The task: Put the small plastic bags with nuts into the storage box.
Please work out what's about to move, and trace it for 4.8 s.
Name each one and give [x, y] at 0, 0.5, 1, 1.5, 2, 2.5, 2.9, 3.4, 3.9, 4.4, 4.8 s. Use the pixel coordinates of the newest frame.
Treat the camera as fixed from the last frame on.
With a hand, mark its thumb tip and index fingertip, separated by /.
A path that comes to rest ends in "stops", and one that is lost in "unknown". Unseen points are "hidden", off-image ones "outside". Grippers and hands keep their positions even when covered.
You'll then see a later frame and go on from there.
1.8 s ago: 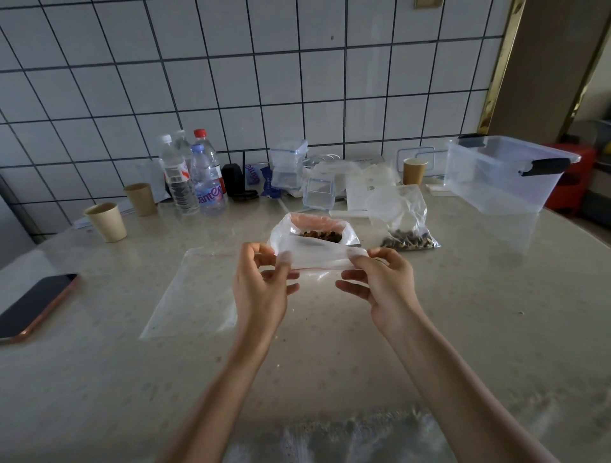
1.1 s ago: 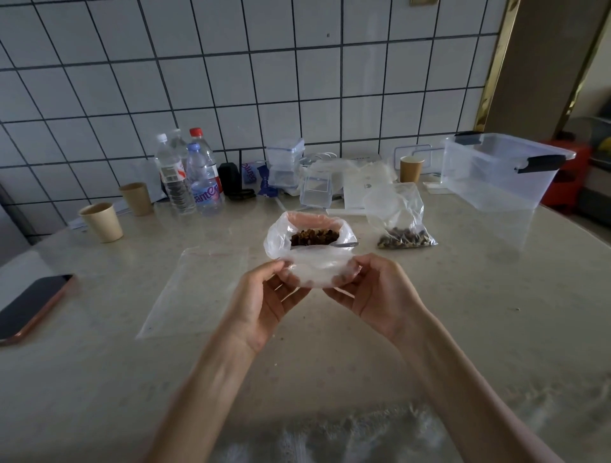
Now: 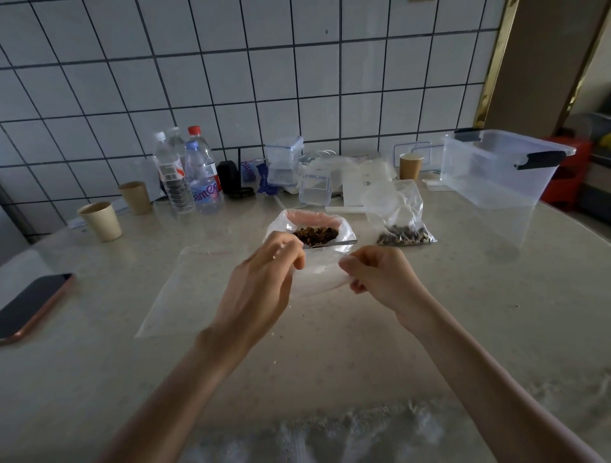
small clear zip bag with red seal: [317, 275] [313, 286] [316, 292] [326, 295] [323, 297] [321, 287] stops
metal spoon: [329, 244] [329, 244] [329, 244] [329, 244] [329, 244] [326, 241] [318, 235] [325, 198] [326, 203] [328, 213] [324, 208]
left hand: [289, 265]/[295, 265] [315, 293]/[315, 269] [302, 307]/[305, 274] [318, 306]/[316, 272] [325, 311]/[313, 288] [296, 255]/[286, 258] [284, 221]/[260, 220] [282, 231]/[279, 233] [287, 225]/[284, 226] [290, 222]/[288, 221] [292, 225]/[274, 219]
right hand: [344, 262]/[347, 274] [320, 277]/[321, 281] [336, 297]/[326, 288] [349, 292]/[327, 281] [332, 298]/[331, 286] [361, 241]/[364, 251] [340, 238]/[349, 254] [361, 191]/[357, 209] [347, 198]/[347, 215] [350, 224]/[339, 228] [352, 221]/[341, 225]

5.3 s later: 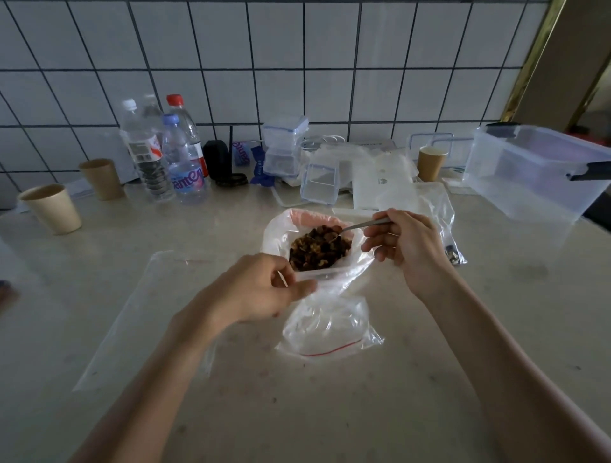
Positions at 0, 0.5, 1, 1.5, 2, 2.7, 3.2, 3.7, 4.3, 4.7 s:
metal spoon: [355, 226] [362, 261] [358, 262] [365, 247] [347, 255] [347, 250] [362, 236] [362, 247] [352, 277] [354, 249]
left hand: [318, 283]/[296, 289] [314, 299]/[309, 296] [318, 289]/[310, 289] [287, 252]/[269, 255] [293, 242]/[296, 246] [288, 238]/[286, 236] [279, 273]/[262, 261] [317, 303]/[305, 315] [304, 295]/[300, 308] [296, 263]/[282, 280]
right hand: [387, 216]/[372, 222] [387, 221]/[378, 241] [392, 217]/[379, 238] [388, 217]/[381, 235] [362, 243]/[351, 255] [379, 238]/[363, 246] [393, 222]/[376, 231] [393, 219]/[378, 236] [377, 226]/[367, 250] [393, 215]/[376, 232]

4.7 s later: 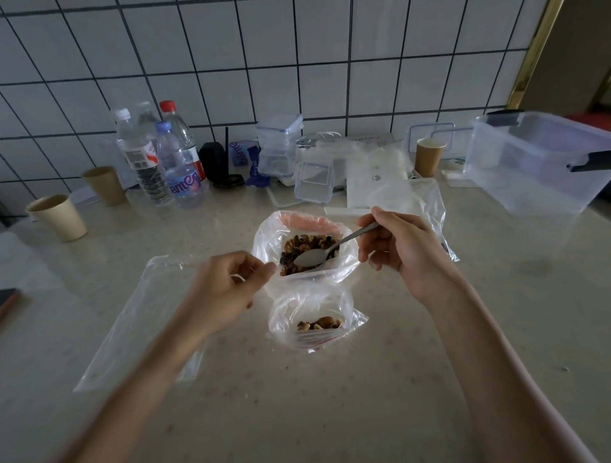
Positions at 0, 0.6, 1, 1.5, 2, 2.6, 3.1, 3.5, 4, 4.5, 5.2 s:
metal spoon: [337, 244] [341, 249] [330, 253] [329, 251] [337, 237] [343, 265] [347, 278] [341, 256] [345, 251] [322, 262] [330, 250]
left hand: [276, 262]/[264, 278] [280, 258]/[271, 260] [281, 251]/[276, 247] [282, 242]/[280, 238] [272, 230]/[269, 240] [292, 299]/[287, 309] [278, 291]/[279, 301] [278, 281]/[271, 291] [288, 250]/[270, 262] [293, 278]/[280, 252] [277, 243]/[278, 239]
right hand: [373, 211]/[356, 228] [361, 220]/[356, 237] [348, 230]/[342, 243] [348, 238]/[332, 250] [372, 222]/[354, 231] [365, 214]/[356, 241] [341, 217]/[350, 253] [374, 206]/[360, 230] [371, 212]/[359, 238] [346, 239]/[337, 252] [351, 242]/[336, 245]

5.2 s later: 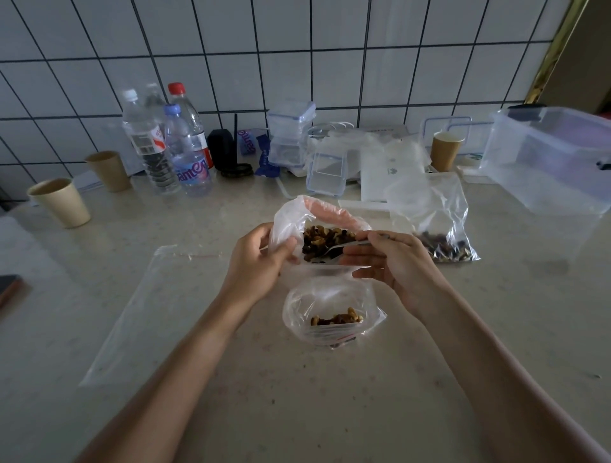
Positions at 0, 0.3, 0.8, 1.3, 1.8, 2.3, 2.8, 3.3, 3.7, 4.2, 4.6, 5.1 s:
metal spoon: [347, 244] [351, 234] [366, 232] [340, 277] [352, 236] [358, 246] [345, 247] [340, 244] [355, 234] [368, 227] [337, 275] [336, 260]
left hand: [294, 236]/[294, 231] [282, 225]/[277, 224] [293, 260]/[288, 274] [297, 276]/[297, 287] [282, 252]/[276, 263] [302, 250]/[281, 248] [296, 256]/[291, 241] [295, 248]/[293, 232] [287, 232]/[282, 226] [275, 245]/[264, 250] [298, 277]/[296, 295] [287, 275]/[282, 292]
right hand: [371, 236]/[354, 240] [385, 223]/[367, 228] [401, 200]/[387, 217] [366, 232]/[356, 255] [397, 197]/[381, 217] [378, 222]/[366, 240] [366, 233]/[354, 241] [370, 236]/[351, 240] [395, 221]/[375, 227] [409, 198]/[388, 213] [363, 223]/[349, 248] [374, 211]/[357, 236]

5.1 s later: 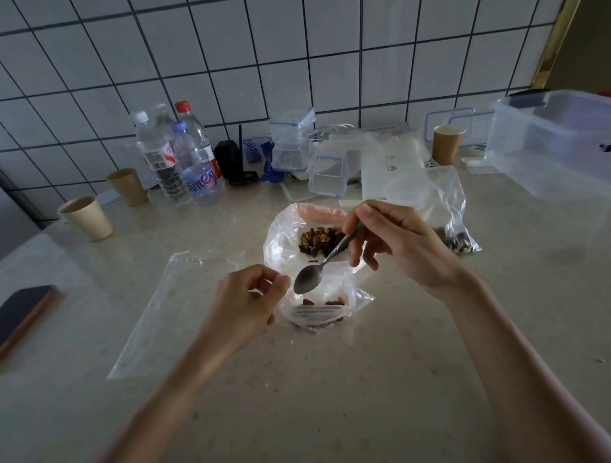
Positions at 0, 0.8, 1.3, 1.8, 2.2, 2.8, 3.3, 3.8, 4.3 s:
metal spoon: [329, 257] [346, 246] [337, 241] [340, 238] [348, 233] [363, 222] [359, 261] [353, 250] [346, 239]
left hand: [287, 274]/[283, 289] [297, 249]/[285, 244] [297, 240]/[293, 241] [295, 237]/[296, 239] [287, 231]/[290, 234] [285, 238]/[277, 248] [306, 272]/[304, 284] [295, 269]/[289, 280] [281, 223]/[260, 225]
right hand: [363, 209]/[348, 234] [367, 224]/[357, 239] [358, 232]/[348, 232] [356, 238]/[346, 232] [374, 231]/[359, 229] [399, 206]/[390, 208] [369, 218]/[365, 233] [383, 209]/[376, 218] [378, 219]/[365, 229]

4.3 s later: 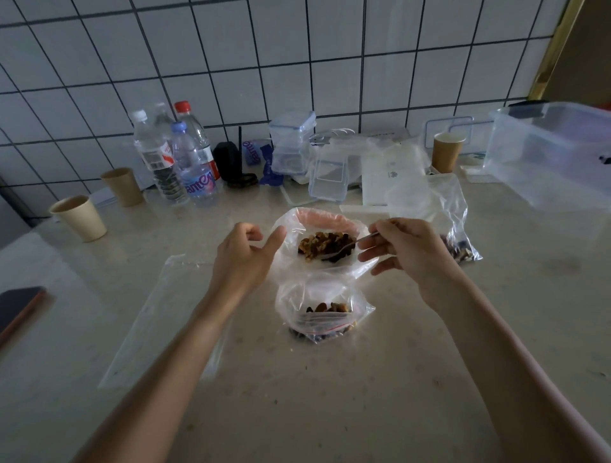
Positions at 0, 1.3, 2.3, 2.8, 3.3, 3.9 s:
metal spoon: [348, 245] [349, 244] [359, 237] [358, 227] [362, 263] [354, 236]
left hand: [282, 227]/[259, 229] [287, 226]/[300, 230] [285, 222]/[285, 223] [276, 247]/[266, 239] [290, 274]/[289, 294] [291, 231]/[257, 223]
right hand: [381, 226]/[368, 236] [372, 240]/[359, 240] [391, 232]/[377, 233] [393, 211]/[377, 220] [387, 225]/[376, 243] [387, 217]/[374, 227]

